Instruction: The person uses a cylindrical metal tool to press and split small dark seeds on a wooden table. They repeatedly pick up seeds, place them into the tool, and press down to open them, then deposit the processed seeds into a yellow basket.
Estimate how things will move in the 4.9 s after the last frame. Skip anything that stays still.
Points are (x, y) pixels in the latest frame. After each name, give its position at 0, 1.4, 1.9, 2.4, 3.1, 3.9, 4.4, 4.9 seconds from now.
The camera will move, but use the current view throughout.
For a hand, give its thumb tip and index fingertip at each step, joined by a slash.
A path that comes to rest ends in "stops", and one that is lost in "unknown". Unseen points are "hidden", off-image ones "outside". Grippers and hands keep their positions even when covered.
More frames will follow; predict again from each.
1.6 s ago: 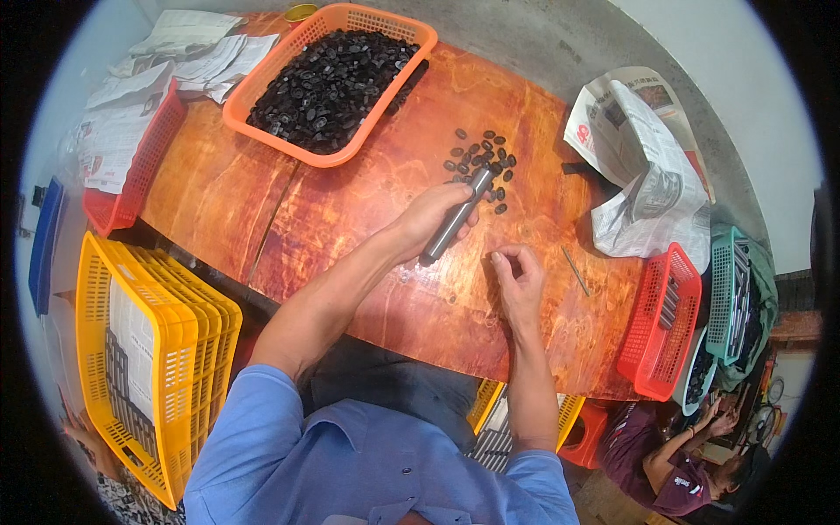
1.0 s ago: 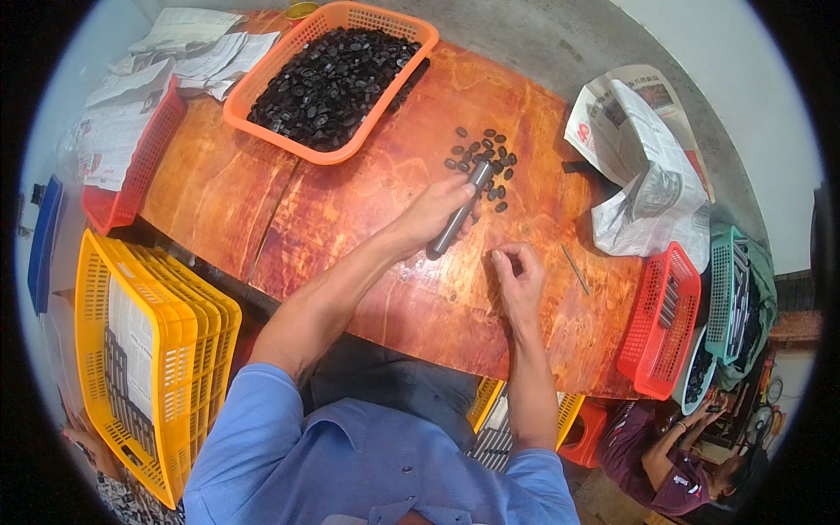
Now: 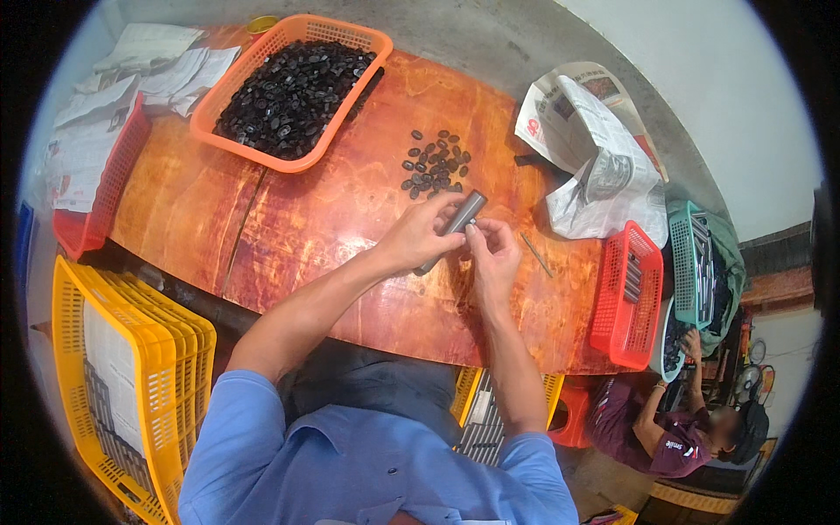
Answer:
gray metal cylinder tool: (449, 232) (442, 228) (441, 230) (446, 233) (451, 246) (443, 246) (442, 237) (434, 252)
small black oval seed: hidden hidden (484, 249) (479, 244) (467, 233) hidden hidden hidden
left hand: (462, 235)/(468, 199) (450, 227)/(458, 208) (448, 225)/(459, 207) (454, 231)/(463, 208) (463, 247)/(475, 217) (454, 215)/(469, 231) (461, 225)/(467, 232) (447, 257)/(462, 232)
right hand: (469, 228)/(472, 224) (482, 252)/(482, 238) (483, 257)/(486, 241) (481, 252)/(488, 238) (471, 241)/(477, 227) (472, 241)/(488, 219) (474, 231)/(475, 215) (472, 239)/(468, 229)

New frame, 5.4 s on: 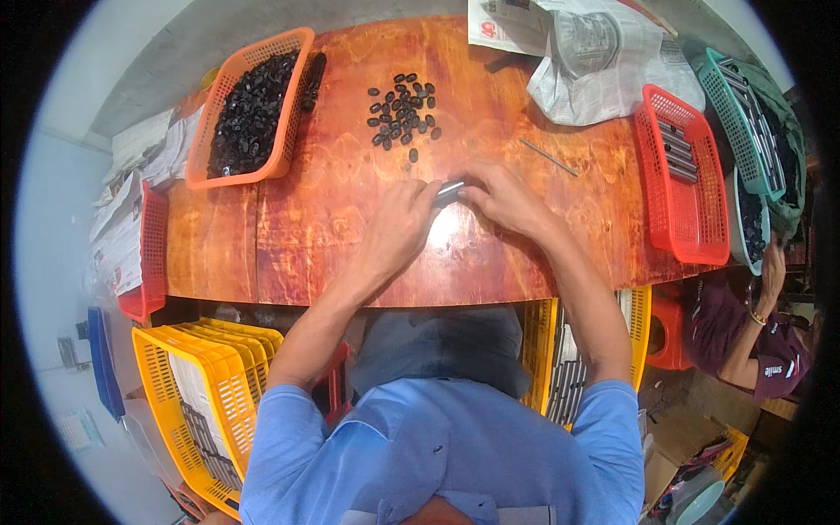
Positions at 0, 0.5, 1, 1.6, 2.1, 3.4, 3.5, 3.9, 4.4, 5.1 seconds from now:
gray metal cylinder tool: (430, 199) (433, 208) (434, 210) (433, 213) (432, 210) (399, 191) (398, 191) (410, 191) (405, 191) (398, 181)
left hand: (435, 212)/(439, 183) (440, 222)/(441, 195) (440, 223)/(439, 198) (441, 223)/(437, 201) (440, 223)/(440, 199) (400, 174)/(408, 168) (391, 166)/(411, 169) (404, 159)/(428, 171) (394, 154)/(424, 170) (386, 145)/(414, 164)
right hand: (466, 193)/(456, 179) (471, 205)/(465, 191) (440, 159)/(448, 154) (443, 160)/(451, 156) (444, 159)/(453, 159) (462, 139)/(463, 155) (463, 139)/(463, 156) (460, 140)/(461, 156) (461, 138)/(462, 156) (447, 132)/(453, 147)

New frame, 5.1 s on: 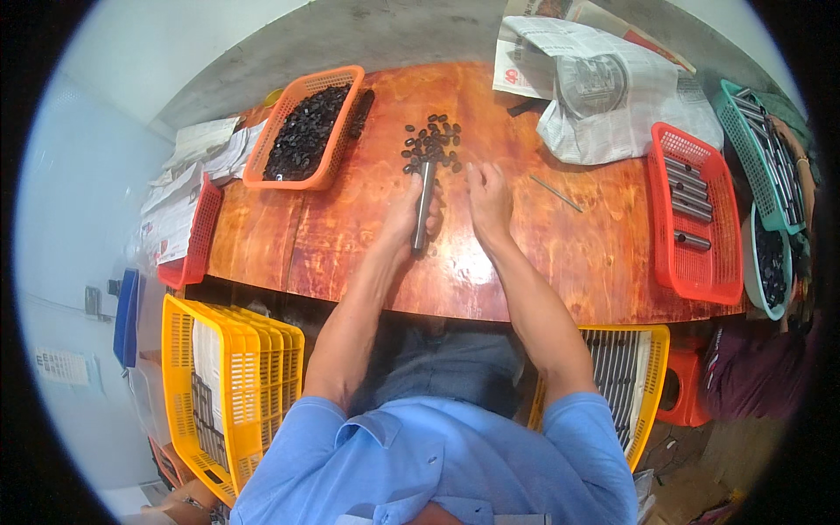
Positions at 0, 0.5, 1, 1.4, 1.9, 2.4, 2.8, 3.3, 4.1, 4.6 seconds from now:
gray metal cylinder tool: (423, 206) (428, 211) (434, 213) (423, 210) (418, 209) (423, 206) (423, 179) (419, 185) (409, 189) (405, 184)
left hand: (415, 173)/(438, 192) (417, 177)/(447, 191) (427, 181)/(447, 195) (411, 182)/(437, 187) (404, 184)/(428, 187) (412, 181)/(436, 186) (425, 164)/(431, 166) (422, 165)/(431, 166) (425, 170)/(426, 169) (392, 155)/(411, 158)
right hand: (470, 167)/(475, 181) (478, 166)/(480, 182) (485, 166)/(488, 186) (477, 168)/(481, 188) (478, 173)/(481, 190) (484, 170)/(486, 186) (493, 172)/(500, 191) (489, 177)/(494, 191) (476, 184)/(486, 198) (451, 145)/(456, 143)

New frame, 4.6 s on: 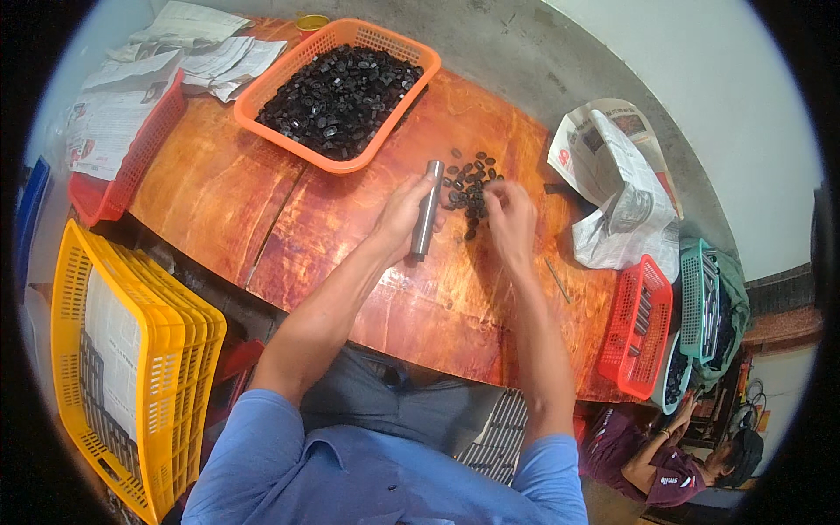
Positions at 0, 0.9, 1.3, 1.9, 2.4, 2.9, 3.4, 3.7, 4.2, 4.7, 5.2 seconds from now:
gray metal cylinder tool: (427, 210) (444, 216) (454, 234) (463, 249) (465, 255) (460, 269) (457, 275) (456, 275) (464, 267) (456, 272) (463, 287)
small black oval seed: hidden (504, 243) (494, 254) (484, 241) (481, 241) hidden hidden hidden hidden hidden hidden
left hand: (430, 173)/(444, 185) (443, 183)/(461, 184) (460, 205)/(473, 205) (467, 224)/(484, 217) (474, 231)/(489, 226) (480, 243)/(487, 256) (482, 248)/(477, 271) (484, 247)/(474, 272) (480, 256)/(481, 260) (472, 278)/(483, 255) (460, 298)/(480, 275)
right hand: (489, 193)/(491, 192) (498, 241)/(506, 236) (493, 261)/(499, 247) (487, 251)/(496, 236) (484, 250)/(489, 236) (493, 245)/(495, 231) (488, 247)/(492, 232) (487, 246)/(491, 233) (502, 242)/(504, 227) (497, 257)/(489, 244) (490, 296)/(487, 279)

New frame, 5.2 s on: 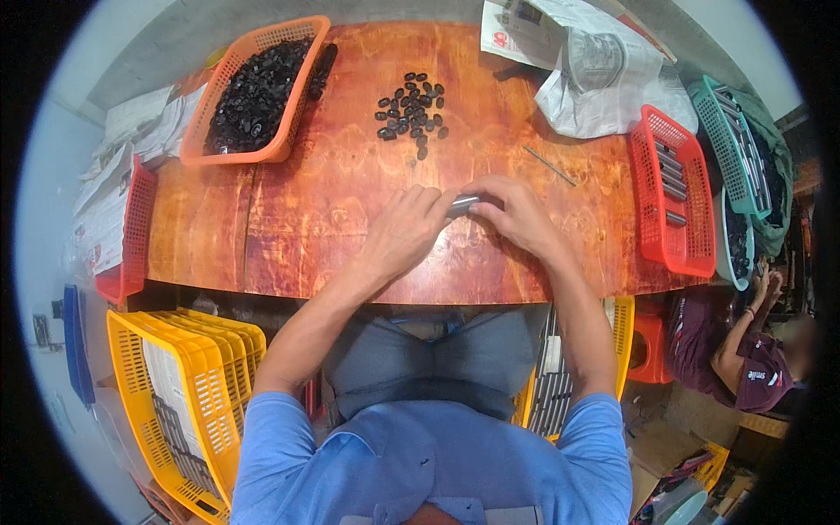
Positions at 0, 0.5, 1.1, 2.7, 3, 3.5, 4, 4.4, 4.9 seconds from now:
gray metal cylinder tool: (442, 210) (445, 218) (446, 222) (438, 225) (439, 221) (437, 225) (422, 205) (394, 210) (392, 219)
left hand: (445, 222)/(453, 191) (447, 235)/(451, 206) (447, 239)/(449, 213) (443, 241)/(444, 220) (447, 232)/(447, 207) (443, 240)/(446, 216) (434, 212)/(433, 189) (381, 183)/(406, 190) (391, 182)/(413, 200)
right hand: (477, 209)/(467, 192) (477, 224)/(475, 208) (445, 171)/(455, 167) (445, 175)/(459, 168) (442, 166)/(458, 162) (446, 177)/(458, 168) (478, 149)/(480, 158) (473, 154)/(472, 165) (470, 155)/(470, 171)

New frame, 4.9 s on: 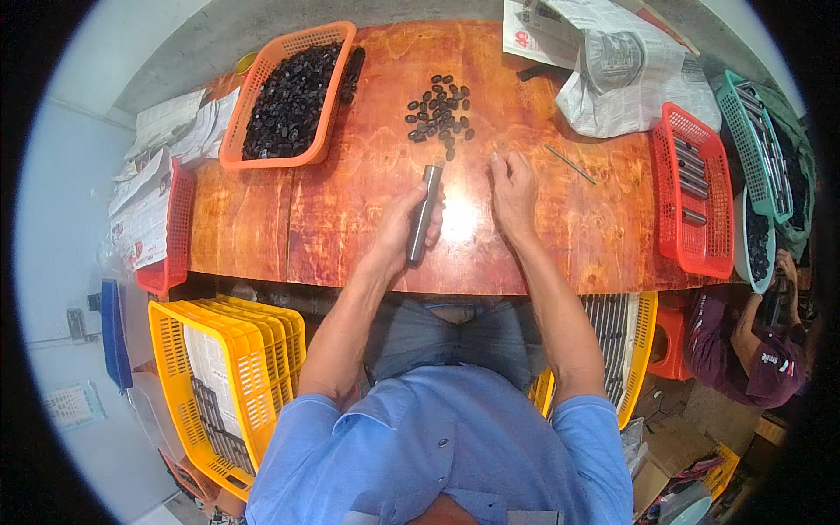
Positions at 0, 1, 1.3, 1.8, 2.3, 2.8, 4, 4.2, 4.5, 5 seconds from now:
gray metal cylinder tool: (423, 215) (407, 175) (405, 179) (412, 194) (417, 191) (417, 190) (414, 192) (416, 192) (420, 190) (424, 193)
small black oval seed: hidden hidden hidden hidden hidden hidden (490, 169) (490, 172) (454, 169) (420, 175)
left hand: (421, 182)/(442, 198) (422, 149)/(422, 157) (408, 151)/(416, 158) (405, 172)/(416, 167) (412, 170)/(421, 160) (415, 169)/(422, 157) (398, 169)/(421, 157) (400, 169)/(421, 158) (404, 169)/(424, 158) (411, 171)/(428, 158)
right hand: (494, 155)/(496, 169) (492, 157)/(497, 173) (486, 161)/(488, 167) (481, 138)/(480, 134) (467, 103)/(464, 98) (467, 106)/(461, 98) (490, 178)/(494, 164) (492, 179)/(494, 165) (457, 179)/(460, 162) (427, 183)/(423, 167)

